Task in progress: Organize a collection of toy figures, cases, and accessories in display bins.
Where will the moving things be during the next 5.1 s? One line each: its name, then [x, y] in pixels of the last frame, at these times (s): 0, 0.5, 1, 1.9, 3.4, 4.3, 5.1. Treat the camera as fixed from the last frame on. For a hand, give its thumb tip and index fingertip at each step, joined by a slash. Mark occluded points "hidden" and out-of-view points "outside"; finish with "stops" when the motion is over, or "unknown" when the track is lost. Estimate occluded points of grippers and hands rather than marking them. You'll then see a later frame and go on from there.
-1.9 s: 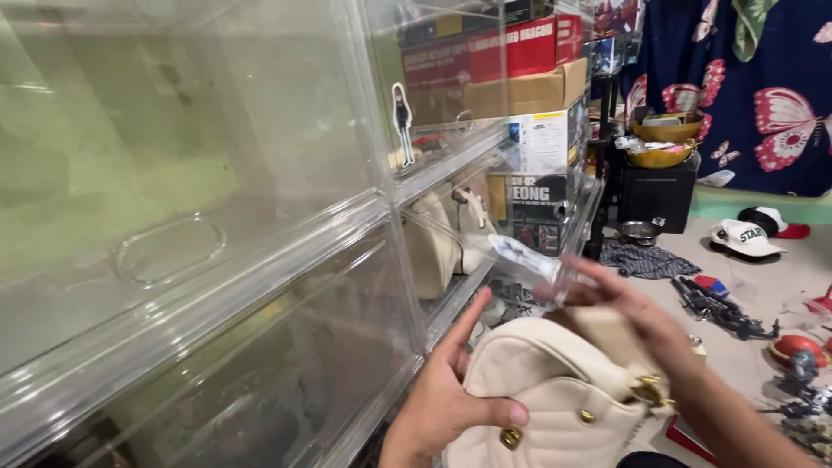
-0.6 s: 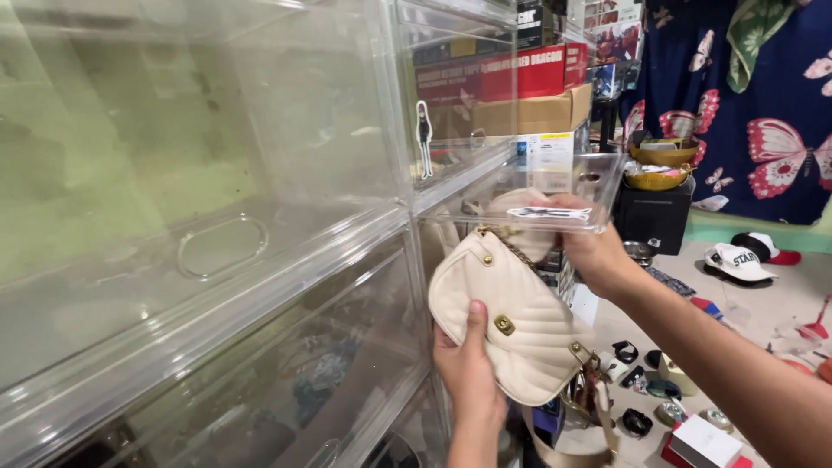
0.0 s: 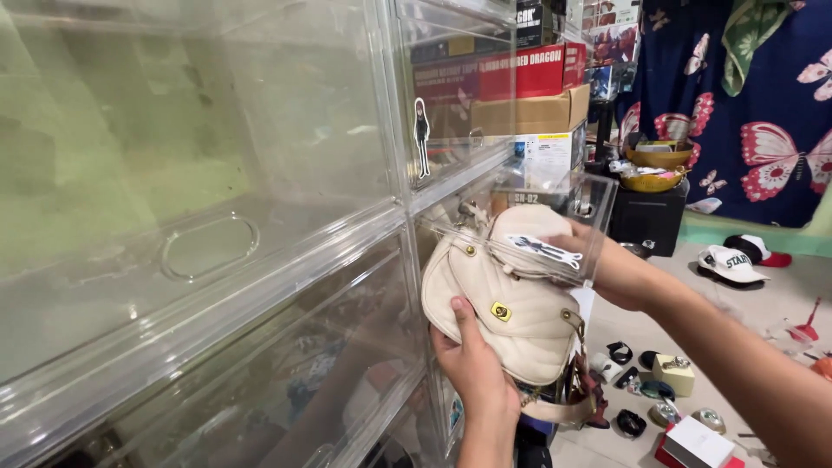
cream quilted handbag: [504, 306] [501, 286] [461, 264] [475, 286] [455, 246] [441, 255] [437, 258]
clear bin door with dark figure sticker: [526, 214] [529, 211] [536, 198] [528, 211] [522, 242] [487, 256] [511, 239]
left hand: [455, 299]/[454, 286] [458, 280]/[468, 283] [591, 297]/[499, 247] [539, 338]/[485, 300] [497, 339]/[448, 294] [496, 340]/[434, 313] [493, 350]/[429, 310]
right hand: [551, 218]/[531, 228] [524, 266]/[526, 247] [486, 263]/[487, 216] [435, 237]/[448, 210] [472, 272]/[473, 269] [452, 320]/[461, 298] [432, 217]/[431, 211]

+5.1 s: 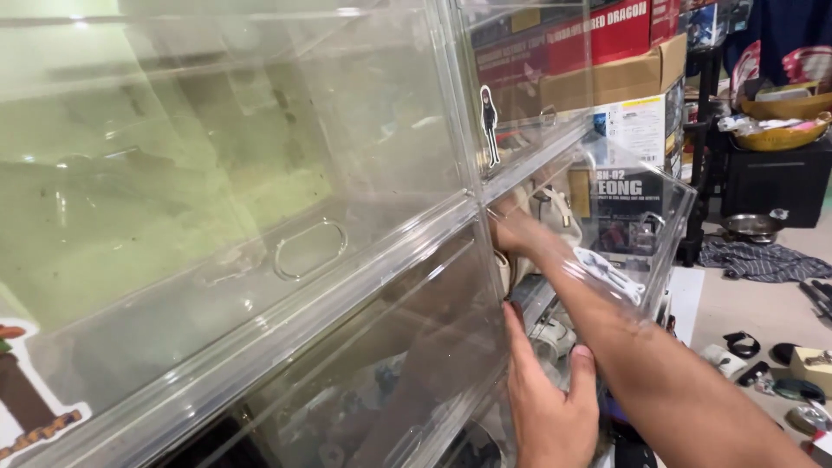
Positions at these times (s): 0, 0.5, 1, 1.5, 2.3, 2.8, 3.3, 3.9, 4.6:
cream quilted handbag: [507, 247] [515, 244] [501, 251] [519, 245] [555, 269] stops
clear bin door with dark figure sticker: [591, 221] [579, 237] [588, 220] [568, 249] [563, 255] [548, 237] [536, 244] [526, 247] [571, 248]
white bag with dark trim: [556, 218] [556, 218] [556, 218] [556, 218] [556, 218] [556, 218] [556, 218] [556, 218] [572, 244]
left hand: [581, 351]/[503, 306] [587, 366]/[508, 306] [577, 365]/[506, 310] [566, 324]/[516, 297] [582, 394]/[531, 358] [586, 428]/[552, 374] [579, 428]/[549, 364] [542, 417]/[542, 347] [649, 425]/[579, 334]
right hand: [499, 203]/[498, 198] [526, 257]/[531, 228] [485, 213]/[475, 199] [520, 275]/[521, 241] [574, 344]/[575, 310] [571, 299]/[581, 265] [573, 306]/[574, 268] [575, 278]/[584, 255] [568, 286]/[576, 249]

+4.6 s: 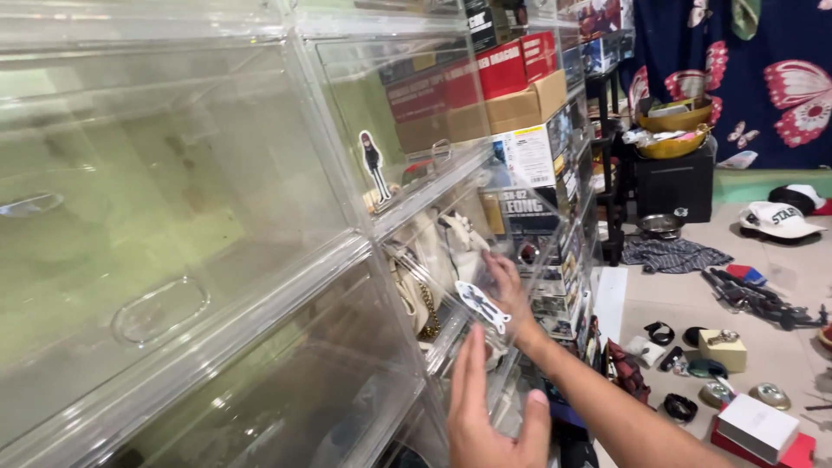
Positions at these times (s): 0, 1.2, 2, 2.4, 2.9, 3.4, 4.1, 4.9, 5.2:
clear bin door with dark figure sticker: [474, 254] [478, 254] [491, 245] [479, 249] [471, 264] [465, 258] [438, 248] stops
left hand: [527, 402]/[465, 330] [506, 384]/[459, 328] [529, 396]/[471, 331] [522, 398]/[466, 329] [518, 401]/[453, 334] [512, 425]/[472, 368] outside outside outside
right hand: [475, 288]/[480, 254] [456, 252]/[453, 225] [456, 197]/[469, 196] [474, 246]/[478, 222] [491, 302]/[507, 276] [510, 326]/[502, 279] [537, 449]/[535, 408] outside outside

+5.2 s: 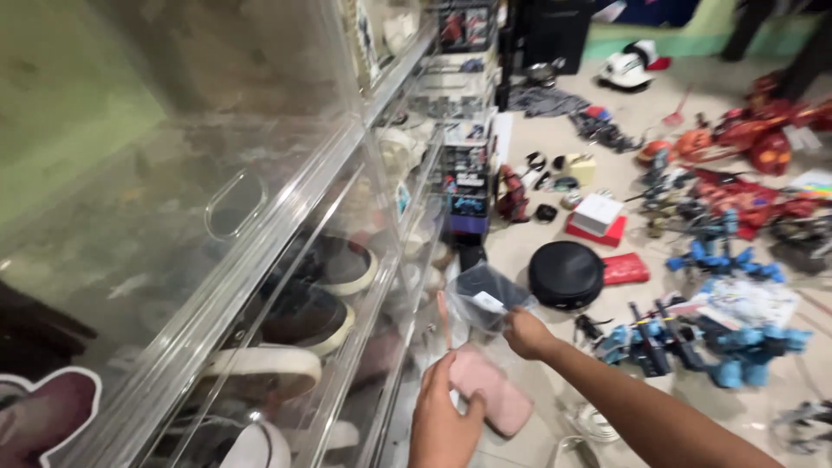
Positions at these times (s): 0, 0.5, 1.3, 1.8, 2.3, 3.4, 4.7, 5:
black pouch in plastic wrap: [487, 296] [494, 345] [468, 184] [516, 156] [494, 170] [333, 166] [173, 221] [148, 246]
clear bin door with pink sticker: [169, 182] [169, 182] [169, 182] [169, 182] [246, 175] [271, 196] [279, 197] [268, 193]
left hand: [481, 397]/[452, 351] [479, 328]/[497, 338] [466, 218]/[467, 209] [456, 230]/[436, 218] [378, 258]/[283, 198] [308, 368]/[165, 260] [277, 332]/[148, 229] [301, 322]/[267, 267]
right hand: [509, 334]/[508, 322] [538, 353]/[519, 334] [556, 249]/[599, 165] [525, 237]/[556, 186] [514, 232]/[539, 192] [409, 143]/[381, 164] [212, 273]/[188, 173] [355, 267]/[332, 212]

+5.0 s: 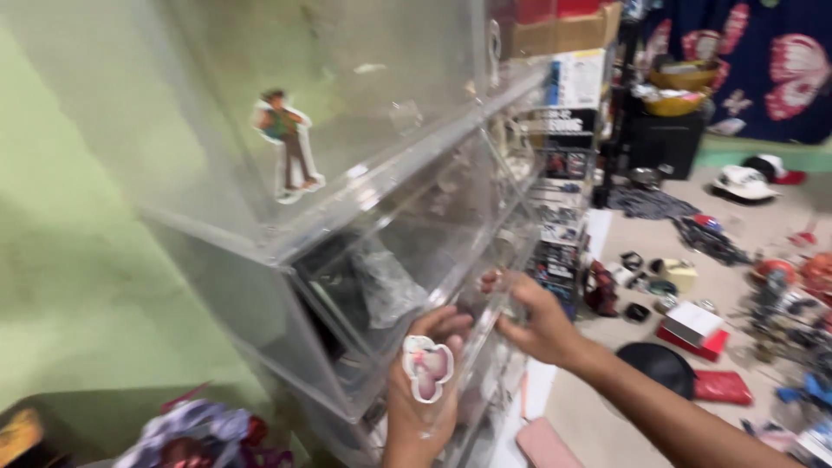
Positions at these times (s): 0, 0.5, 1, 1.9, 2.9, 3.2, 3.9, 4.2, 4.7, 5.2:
clear bin door with pink sticker: [422, 260] [376, 240] stops
round black bag: [654, 373] [654, 373] [654, 373] [642, 378] [610, 373] [586, 375] [560, 362] [600, 339] [611, 303] [586, 278]
left hand: [467, 345]/[452, 310] [529, 386]/[501, 344] [532, 409]/[521, 388] [539, 438]/[524, 413] [544, 454]/[532, 435] [556, 421]/[514, 386] [555, 370]/[607, 378] [539, 342]/[554, 345] [605, 365]/[562, 316] [555, 309]/[518, 293]
right hand: [489, 323]/[481, 283] [625, 364]/[624, 352] [649, 422]/[643, 408] [618, 428]/[614, 419] [640, 372]/[632, 361] [611, 359]/[597, 342] [634, 372]/[626, 352] [639, 332]/[628, 317] [661, 300]/[647, 294] [655, 308]/[653, 298]

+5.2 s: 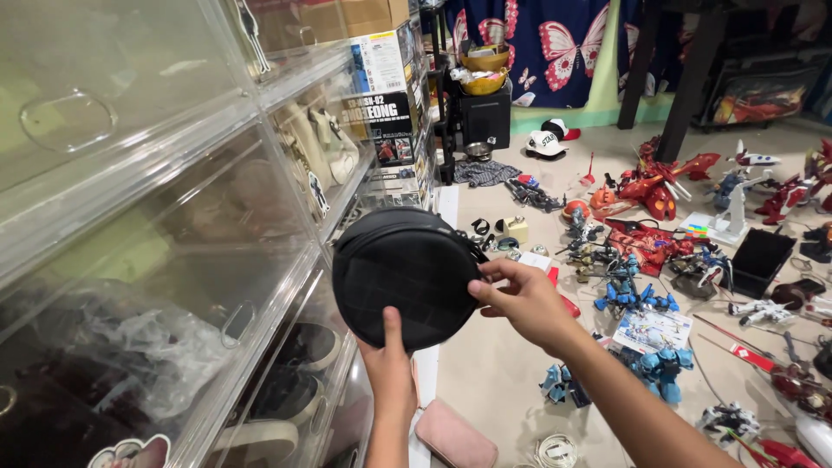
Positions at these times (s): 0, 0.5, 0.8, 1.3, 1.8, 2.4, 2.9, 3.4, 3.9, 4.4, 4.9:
clear bin door with pink sticker: [169, 292] [169, 292] [169, 292] [169, 292] [169, 292] [169, 292] [169, 292] [169, 292] [169, 292] [169, 292] [229, 312]
round black bag: [406, 279] [416, 287] [432, 303] [428, 323] [416, 325] [398, 321] [422, 310] [439, 320] [407, 303] [398, 268] [424, 271]
left hand: [395, 312]/[362, 302] [400, 321]/[378, 307] [428, 337]/[385, 310] [405, 358]/[394, 325] [407, 349]/[374, 315] [405, 338]/[365, 318] [416, 335]/[378, 313] [434, 333]/[394, 313] [421, 323]/[369, 311] [352, 317]/[287, 304] [358, 342]/[290, 314]
right hand: [478, 284]/[477, 273] [511, 261]/[499, 270] [542, 245]/[533, 250] [490, 343]/[490, 318] [480, 356]/[476, 339] [432, 407]/[436, 392] [454, 333]/[467, 326] [485, 278]/[491, 277] [436, 325]/[439, 291] [455, 279]/[444, 265] [471, 275]/[470, 262]

